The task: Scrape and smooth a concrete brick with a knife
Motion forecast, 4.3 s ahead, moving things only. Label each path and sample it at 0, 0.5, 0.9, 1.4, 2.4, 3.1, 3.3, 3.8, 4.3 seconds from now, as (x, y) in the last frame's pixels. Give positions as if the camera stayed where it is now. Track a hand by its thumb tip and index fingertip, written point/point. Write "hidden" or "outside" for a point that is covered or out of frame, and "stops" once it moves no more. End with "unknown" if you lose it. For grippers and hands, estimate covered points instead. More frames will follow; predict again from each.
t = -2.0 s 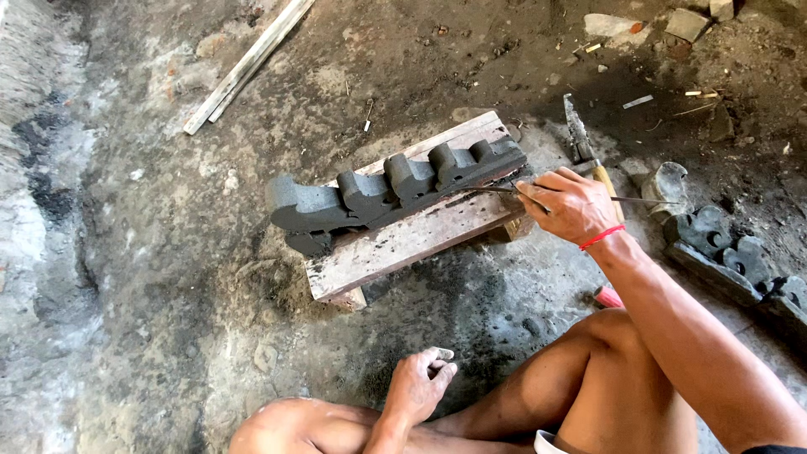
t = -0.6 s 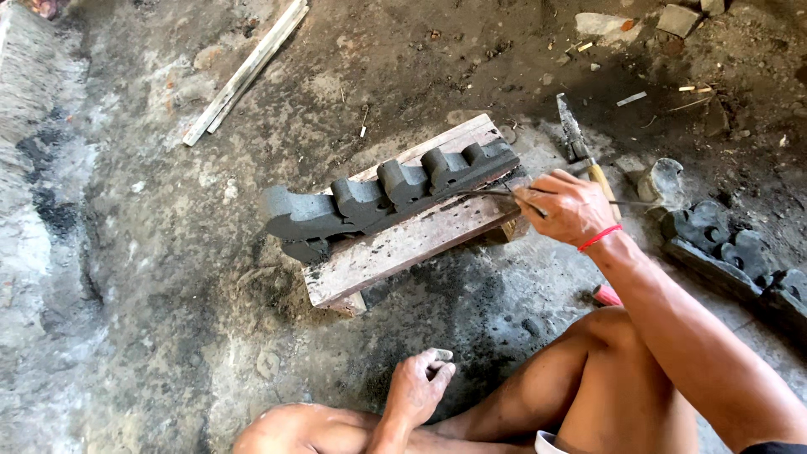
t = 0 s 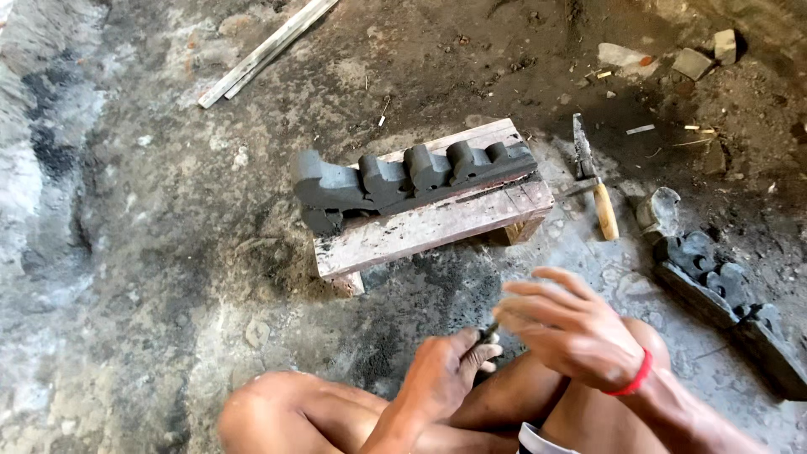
double-ended carving knife with black grip: (504, 323) (479, 341) (436, 344) (465, 335) (391, 312) (391, 282) (392, 281) (393, 282) (395, 302)
left hand: (493, 351)/(495, 353) (453, 300)/(464, 294) (371, 272)/(385, 280) (427, 338)/(420, 339) (390, 242)/(392, 243) (385, 241)/(384, 253) (388, 238)/(389, 250) stops
right hand: (517, 336)/(500, 325) (468, 353)/(468, 328) (432, 359)/(433, 327) (472, 328)/(446, 312) (386, 295)/(393, 299) (387, 264)/(390, 267) (388, 264)/(392, 266) (389, 268)/(394, 264) (393, 280)/(391, 293)

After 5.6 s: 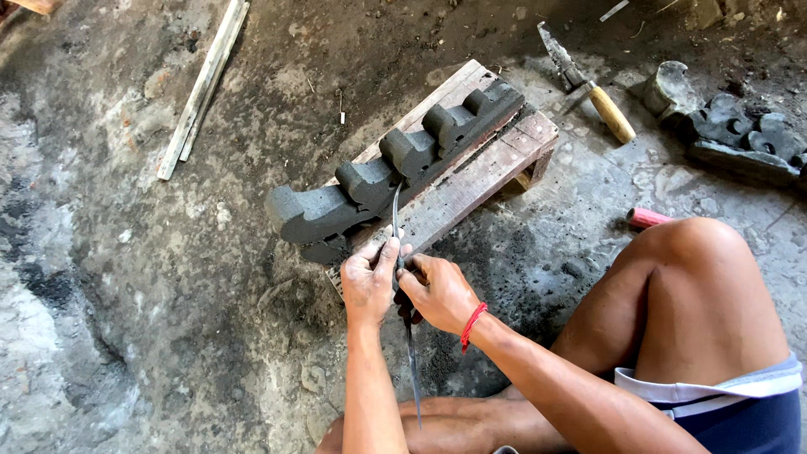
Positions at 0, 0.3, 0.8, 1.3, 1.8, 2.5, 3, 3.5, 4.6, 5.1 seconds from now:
double-ended carving knife with black grip: (403, 296) (402, 296) (401, 294) (399, 295) (398, 295) (409, 305) (404, 296) (528, 349) hidden hidden
left hand: (400, 238)/(406, 235) (399, 239)/(406, 238) (396, 237)/(402, 232) (393, 238)/(394, 228) (391, 240)/(391, 229) (392, 240)/(394, 229) (400, 242)/(405, 238) (418, 249)/(422, 256) unknown
right hand: (409, 270)/(404, 283) (410, 267)/(402, 279) (406, 268)/(401, 277) (403, 269)/(401, 283) (406, 267)/(402, 281) (405, 283)/(411, 291) (401, 277)/(408, 285) (500, 342)/(509, 342) unknown

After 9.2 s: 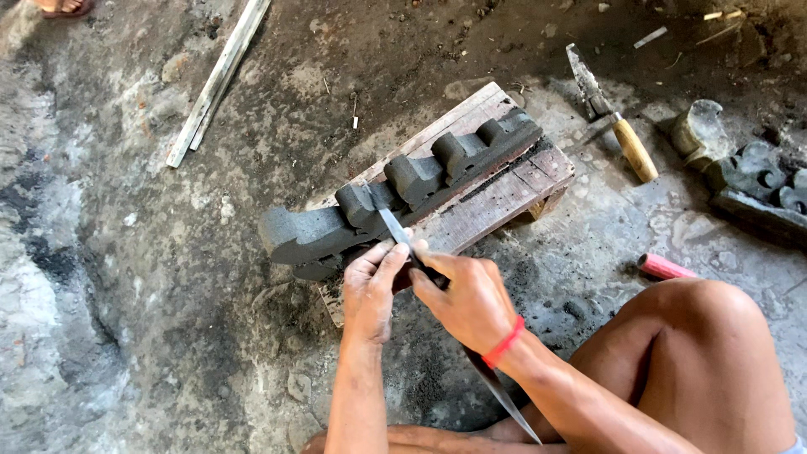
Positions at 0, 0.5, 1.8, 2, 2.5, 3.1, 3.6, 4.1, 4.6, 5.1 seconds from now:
double-ended carving knife with black grip: (448, 300) (471, 313) (450, 284) (451, 283) (451, 282) (449, 281) (474, 313) (497, 299) (469, 281) (492, 296)
left hand: (408, 244)/(418, 241) (411, 251)/(425, 259) (420, 227)/(430, 235) (420, 226)/(431, 239) (424, 226)/(435, 239) (423, 226)/(429, 224) (429, 236)/(445, 244) (438, 247)/(451, 250) (431, 235)/(438, 251) (420, 242)/(441, 246)
right hand: (415, 274)/(415, 256) (446, 299)/(437, 279) (430, 258)/(424, 242) (435, 254)/(425, 239) (434, 253)/(423, 240) (431, 251)/(419, 237) (451, 298)/(445, 281) (472, 296)/(470, 269) (442, 267)/(437, 247) (457, 294)/(455, 270)

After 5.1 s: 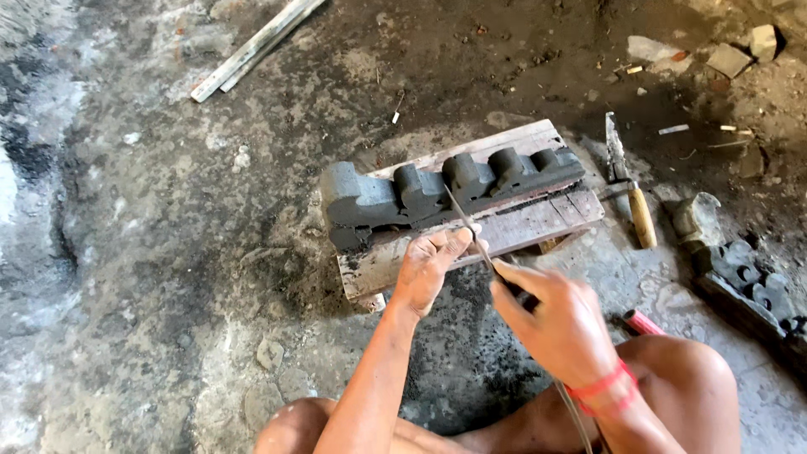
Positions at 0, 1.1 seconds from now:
double-ended carving knife with black grip: (525, 303) (525, 337)
left hand: (467, 237)/(482, 247) (436, 332)/(432, 347)
right hand: (497, 292)/(494, 271) (507, 313)/(503, 296)

